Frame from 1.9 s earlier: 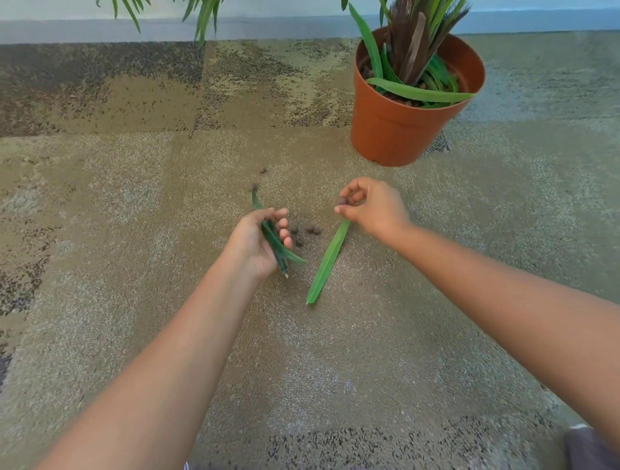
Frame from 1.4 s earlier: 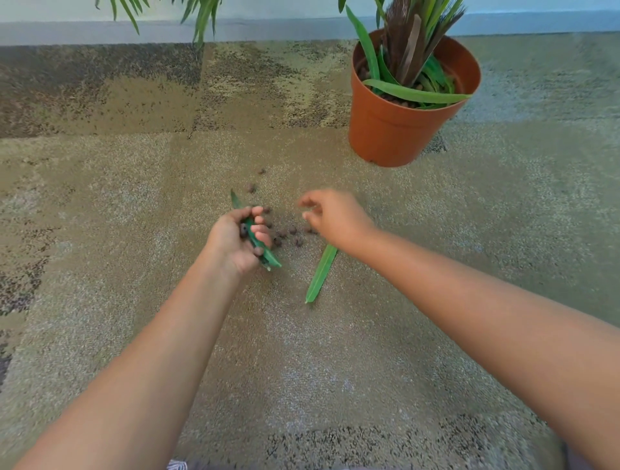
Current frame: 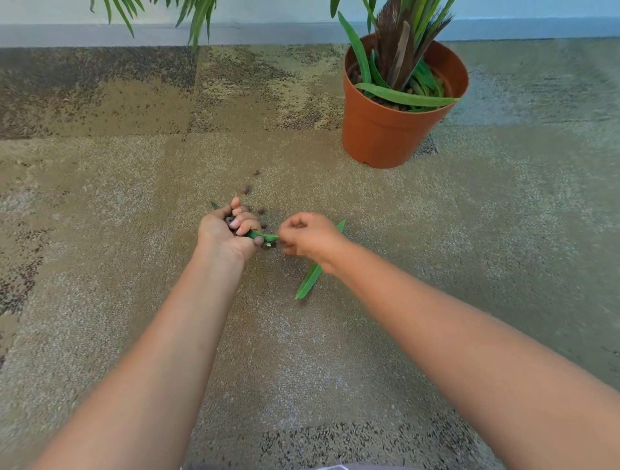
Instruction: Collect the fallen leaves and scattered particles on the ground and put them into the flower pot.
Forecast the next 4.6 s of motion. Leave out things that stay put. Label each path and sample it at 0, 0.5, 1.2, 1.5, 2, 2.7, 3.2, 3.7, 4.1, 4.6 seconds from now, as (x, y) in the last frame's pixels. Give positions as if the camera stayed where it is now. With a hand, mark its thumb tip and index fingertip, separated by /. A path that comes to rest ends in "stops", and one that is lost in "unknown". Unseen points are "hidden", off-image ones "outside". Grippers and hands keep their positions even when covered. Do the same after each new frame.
dark green leaves: (251, 234) (286, 198) (329, 173) (373, 125) (402, 91) stops
long light green leaf: (316, 271) (316, 271) (316, 271) (316, 271) (316, 271) (316, 271) (307, 270) (296, 260) stops
left hand: (238, 209)/(238, 203) (269, 179)/(288, 172) (315, 152)/(337, 144) (363, 95)/(384, 88) (377, 44)/(368, 72) (241, 159)/(247, 158) (226, 186)/(267, 164) (237, 187)/(240, 182) (250, 180)/(249, 176) (255, 178)/(259, 168)
right hand: (277, 237)/(278, 234) (323, 203)/(317, 200) (365, 190)/(357, 178) (405, 124)/(391, 112) (472, 31)/(416, 57) (339, 215)/(325, 202) (318, 267)/(319, 265) (326, 242)/(326, 247) (302, 234)/(302, 234) (334, 197)/(312, 205)

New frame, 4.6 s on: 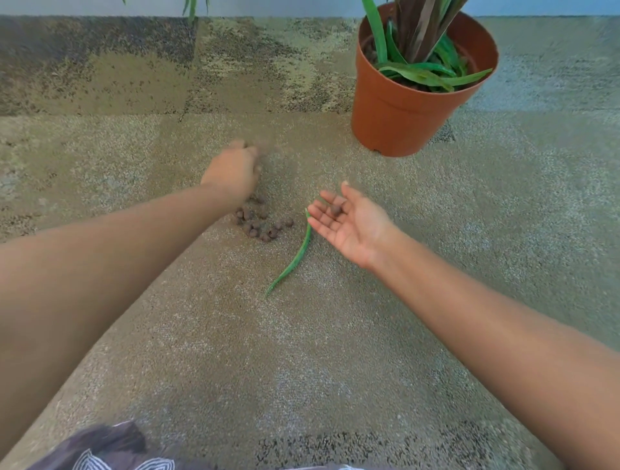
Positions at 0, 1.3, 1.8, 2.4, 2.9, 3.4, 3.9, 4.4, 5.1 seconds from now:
long light green leaf: (297, 258) (301, 248) (268, 279) (268, 257) (268, 262) (262, 272) (270, 263) (363, 88) (430, 19)
few brown clay pebbles: (335, 208) (300, 234) (260, 265) (251, 266) (244, 266) (233, 265) (252, 259) hidden hidden
left hand: (254, 161)/(259, 150) (280, 214)/(293, 209) (243, 248)/(254, 258) (214, 232)/(250, 216) (234, 251)/(245, 234) (231, 249)/(245, 234) (256, 238)/(270, 225) (360, 68)/(379, 50) outside
right hand: (340, 184)/(316, 192) (289, 186)/(295, 217) (260, 203)/(246, 195) (249, 246)/(246, 236) (291, 228)/(274, 205) (286, 218)/(284, 213) (260, 264)/(257, 246) (360, 88)/(351, 50) outside/(438, 27)

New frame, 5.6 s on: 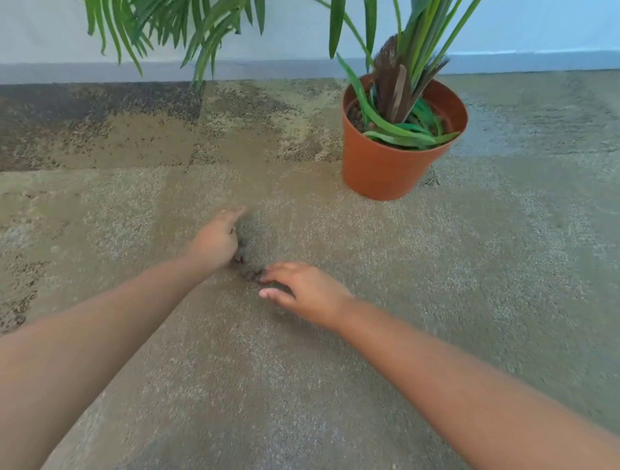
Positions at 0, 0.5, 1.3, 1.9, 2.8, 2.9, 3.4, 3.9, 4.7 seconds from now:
handful of brown clay pebbles: (254, 274) (247, 282) (307, 298) (311, 305) (334, 293) (340, 293) (422, 148) hidden hidden
handful of brown clay pebbles: (238, 257) (234, 262) (243, 275) (223, 263) (244, 278) (243, 280) (237, 283) (250, 278) (250, 267)
left hand: (228, 232)/(244, 207) (229, 259)/(238, 256) (242, 270)/(237, 265) (229, 258)/(231, 256) (238, 277)/(242, 259) (232, 281)/(237, 262) (233, 284)/(231, 271) (246, 278)/(246, 262) (250, 266)/(253, 258)
right hand: (262, 294)/(262, 279) (267, 297)/(245, 285) (291, 276)/(288, 284) (295, 290)/(287, 292) (341, 272)/(318, 274) (350, 272)/(324, 273) (420, 141)/(404, 133) (441, 105)/(424, 112) (258, 312)/(261, 298)

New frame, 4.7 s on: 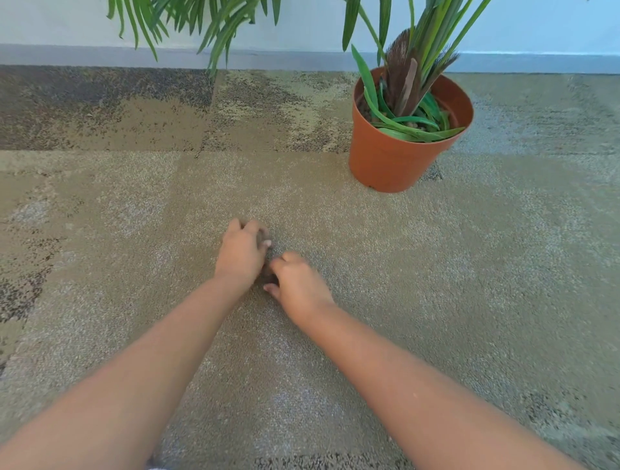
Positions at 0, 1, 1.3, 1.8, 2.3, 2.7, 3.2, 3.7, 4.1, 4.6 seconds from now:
handful of brown clay pebbles: (263, 239) (225, 266) (228, 264) (236, 261) (212, 261) (212, 258) (197, 255) (213, 262) (203, 275) (270, 281)
left hand: (263, 238)/(265, 231) (192, 250)/(226, 237) (198, 250)/(233, 235) (215, 249)/(236, 236) (192, 249)/(206, 241) (197, 244)/(212, 232) (175, 248)/(185, 237) (193, 250)/(208, 235) (178, 260)/(199, 246) (249, 262)/(275, 254)
right hand: (270, 281)/(273, 269) (288, 258)/(269, 239) (275, 269)/(259, 250) (253, 250)/(251, 245) (267, 281)/(249, 263) (221, 257)/(213, 244) (264, 274)/(244, 258) (292, 248)/(289, 251) (295, 244)/(283, 241) (272, 231)/(270, 232)

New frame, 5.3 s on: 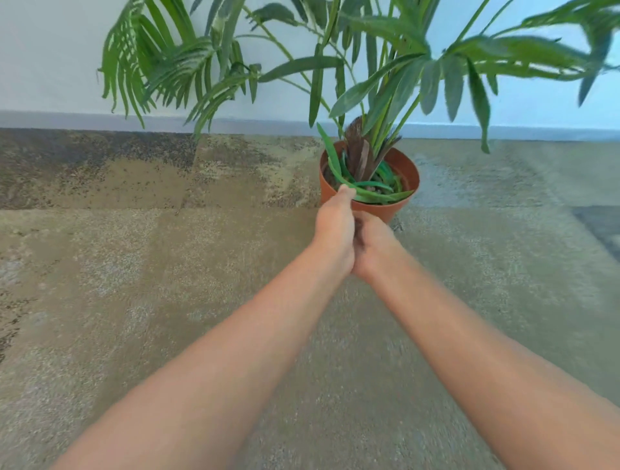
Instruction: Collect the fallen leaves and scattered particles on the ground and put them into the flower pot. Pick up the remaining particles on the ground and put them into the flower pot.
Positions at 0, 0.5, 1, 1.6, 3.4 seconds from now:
left hand: (351, 187)/(358, 187) (323, 160)/(333, 164) (307, 226)/(314, 225) (381, 299)/(382, 273) (424, 288)/(416, 246)
right hand: (343, 205)/(327, 204) (417, 142)/(401, 168) (547, 225)/(535, 222) (463, 251)/(463, 240) (451, 174)/(460, 151)

